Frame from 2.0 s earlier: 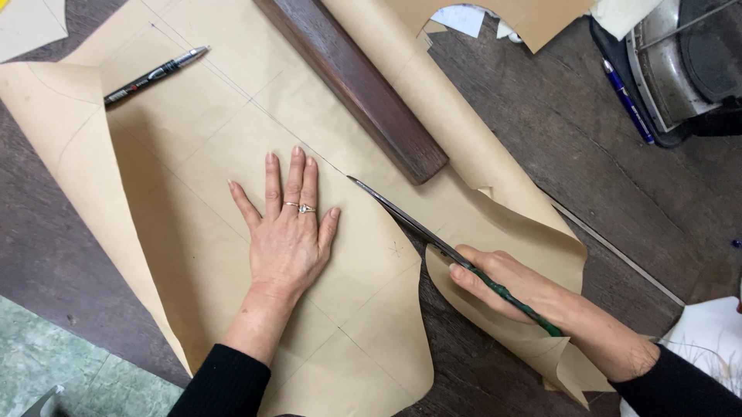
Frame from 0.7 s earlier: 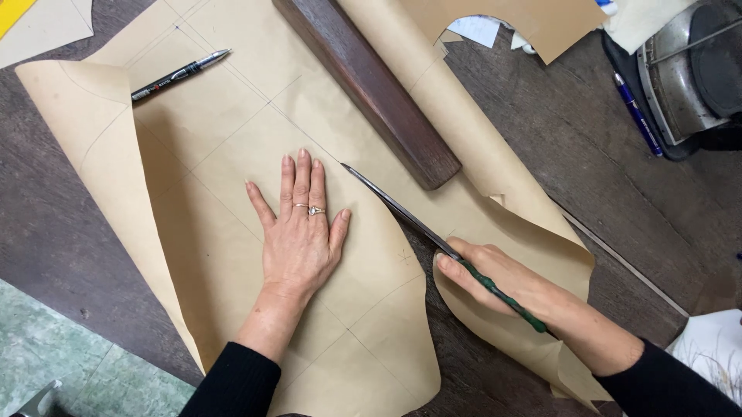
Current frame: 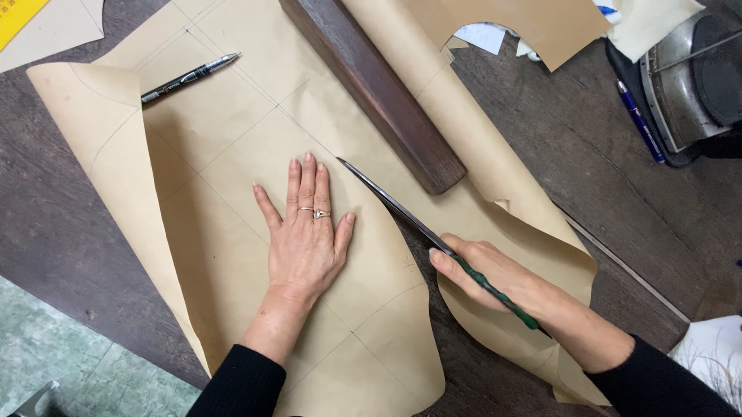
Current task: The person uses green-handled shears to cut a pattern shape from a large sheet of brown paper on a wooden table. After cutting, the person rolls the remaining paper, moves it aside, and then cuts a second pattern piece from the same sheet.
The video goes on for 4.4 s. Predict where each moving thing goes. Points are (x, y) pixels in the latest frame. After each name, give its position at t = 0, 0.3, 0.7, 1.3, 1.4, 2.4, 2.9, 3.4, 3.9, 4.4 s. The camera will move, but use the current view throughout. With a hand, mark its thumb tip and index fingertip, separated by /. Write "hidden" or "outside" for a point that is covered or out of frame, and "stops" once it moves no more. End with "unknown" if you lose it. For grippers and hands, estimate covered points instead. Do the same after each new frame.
green-handled shears: (441, 244) (437, 239) (436, 239) (427, 229) (425, 229) (407, 220) (407, 216) (397, 205) (385, 193) (377, 182)
brown paper pattern piece: (257, 249) (258, 251) (257, 252) (256, 248) (255, 249) (251, 241) (252, 237) (255, 236) stops
left hand: (353, 214)/(324, 164) (353, 214)/(322, 164) (353, 214)/(322, 164) (351, 214)/(320, 164) (351, 214)/(319, 164) (278, 141)/(271, 96) (276, 139)/(267, 92) (276, 138)/(260, 89) (276, 136)/(256, 87) (277, 135)/(250, 87)
right hand: (433, 247)/(449, 273) (428, 241)/(445, 267) (426, 244)/(447, 266) (416, 234)/(436, 256) (413, 232)/(434, 255) (398, 222)/(418, 249) (397, 217)/(417, 245) (386, 204)/(406, 234) (378, 195)/(396, 224) (367, 184)/(390, 215)

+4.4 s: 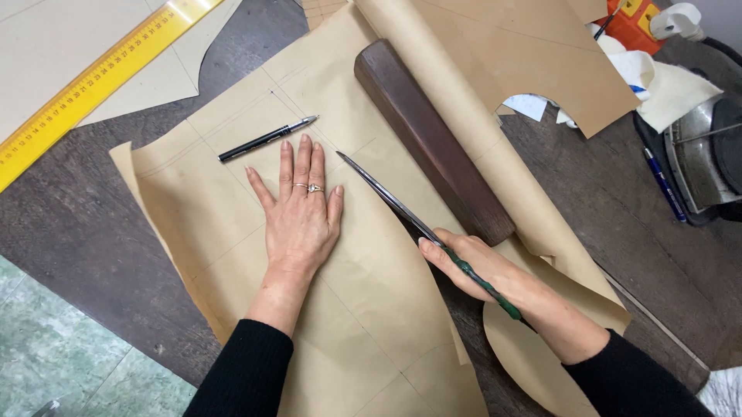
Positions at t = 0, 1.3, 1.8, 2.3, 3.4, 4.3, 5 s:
green-handled shears: (431, 236) (427, 230) (411, 216) (410, 215) (387, 197) (379, 188) (367, 179)
brown paper pattern piece: (318, 278) (305, 266) (300, 258) (301, 257) (300, 254) stops
black pen: (268, 139) (265, 125) (171, 83) stops
left hand: (341, 189)/(319, 146) (324, 182)/(283, 124) (313, 171)/(276, 118) (301, 164)/(279, 119) stops
right hand: (425, 239)/(441, 266) (421, 227)/(429, 257) (401, 219)/(423, 241) (402, 217)/(408, 246) (377, 198)/(396, 232) (367, 191)/(390, 221) (353, 181)/(378, 213)

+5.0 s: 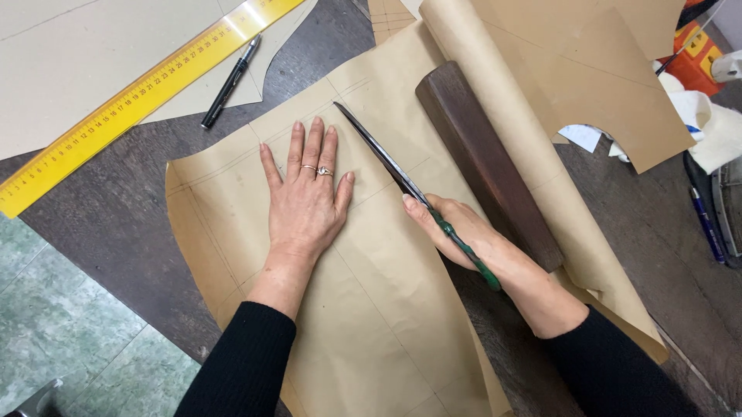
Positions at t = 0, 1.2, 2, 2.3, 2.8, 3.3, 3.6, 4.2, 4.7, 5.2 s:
green-handled shears: (421, 198) (401, 182) (491, 346) (416, 252) (403, 181) (402, 178) (435, 283) (504, 394) (499, 400) (499, 400)
brown paper pattern piece: (345, 264) (329, 271) (349, 373) (316, 361) (305, 345) (319, 307) (224, 275) (382, 371) outside outside
roll of brown paper: (561, 205) (561, 205) (561, 205) (561, 205) (561, 205) (561, 205) (561, 205) (561, 205) (561, 205) (549, 237)
dark wooden block: (489, 167) (489, 167) (489, 167) (489, 167) (489, 167) (489, 167) (489, 167) (489, 167) (482, 175) (479, 179)
left hand: (352, 174)/(334, 129) (350, 175)/(330, 128) (328, 240)/(334, 194) (305, 294)/(304, 248) (271, 332)/(225, 291) (219, 312)/(209, 306) (82, 253)/(90, 230) (334, 218)/(340, 221) (487, 206)/(501, 197) (453, 211)/(505, 195)
right hand: (410, 201)/(426, 232) (388, 185)/(400, 217) (486, 374)/(478, 361) (407, 276)/(423, 271) (386, 202)/(419, 221) (389, 193)/(412, 226) (423, 317)/(457, 300) outside/(530, 406) outside (571, 301)/(599, 264)

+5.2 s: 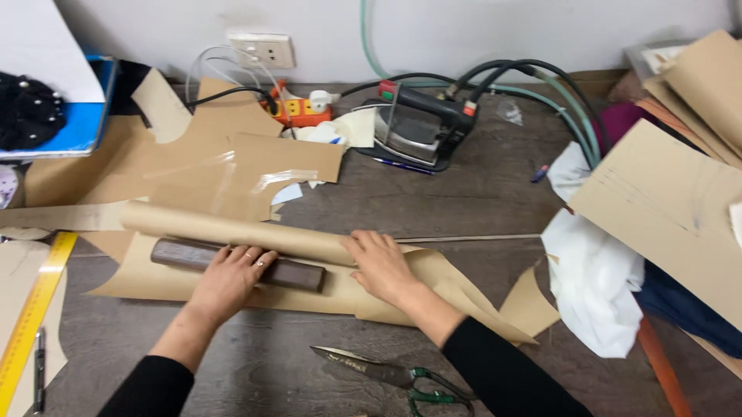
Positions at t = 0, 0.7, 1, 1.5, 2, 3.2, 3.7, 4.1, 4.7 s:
roll of brown paper: (325, 249) (355, 210) (381, 227) (391, 255) (367, 256) outside outside outside outside
dark wooden block: (238, 265) (191, 322) (195, 306) (225, 324) stops
left hand: (257, 290)/(274, 254) (214, 338)/(236, 308) (210, 330)/(234, 294) (303, 265)/(325, 204) (311, 270)/(334, 217) outside outside outside outside
right hand: (356, 274)/(344, 242) (391, 208)/(389, 198) (421, 228)/(418, 220) (443, 255)/(431, 237) (486, 296)/(477, 249) outside outside outside outside

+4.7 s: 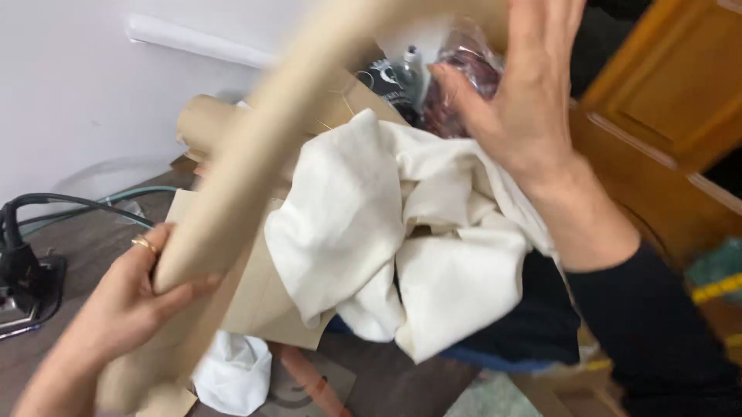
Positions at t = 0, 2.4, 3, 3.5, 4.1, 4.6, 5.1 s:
roll of brown paper: (255, 156) outside outside outside hidden hidden hidden
right hand: (426, 78)/(462, 0) (374, 34)/(387, 29) (236, 39)/(242, 47) outside outside outside outside

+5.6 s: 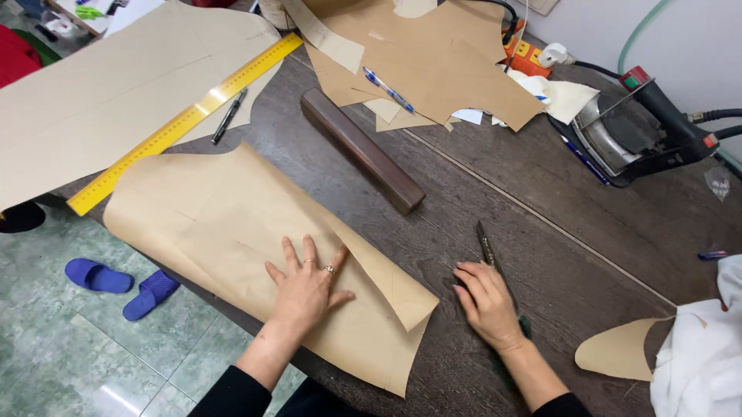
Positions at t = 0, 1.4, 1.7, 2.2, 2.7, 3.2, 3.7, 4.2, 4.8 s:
green-handled shears: (507, 295) (507, 295) (507, 295) (507, 295) (507, 295) (507, 295) (542, 293) (556, 302) (519, 226)
brown paper pattern piece: (269, 262) (322, 266) (322, 265) (320, 260) (317, 259) (311, 268) (343, 299) (357, 288) (355, 286)
left hand: (355, 297)/(343, 247) (267, 306)/(227, 257) (268, 308)/(228, 258) (268, 308)/(227, 257) (276, 301)/(257, 257) (376, 391)/(432, 334) (436, 324)/(432, 257) (436, 289)/(437, 251) (418, 294)/(415, 251)
right hand: (455, 287)/(455, 271) (393, 278)/(407, 233) (394, 278)/(407, 234) (408, 307)/(424, 247) (446, 332)/(469, 271) (462, 312)/(468, 263) (519, 333)/(527, 291) (541, 347)/(545, 312) (466, 259)/(468, 253)

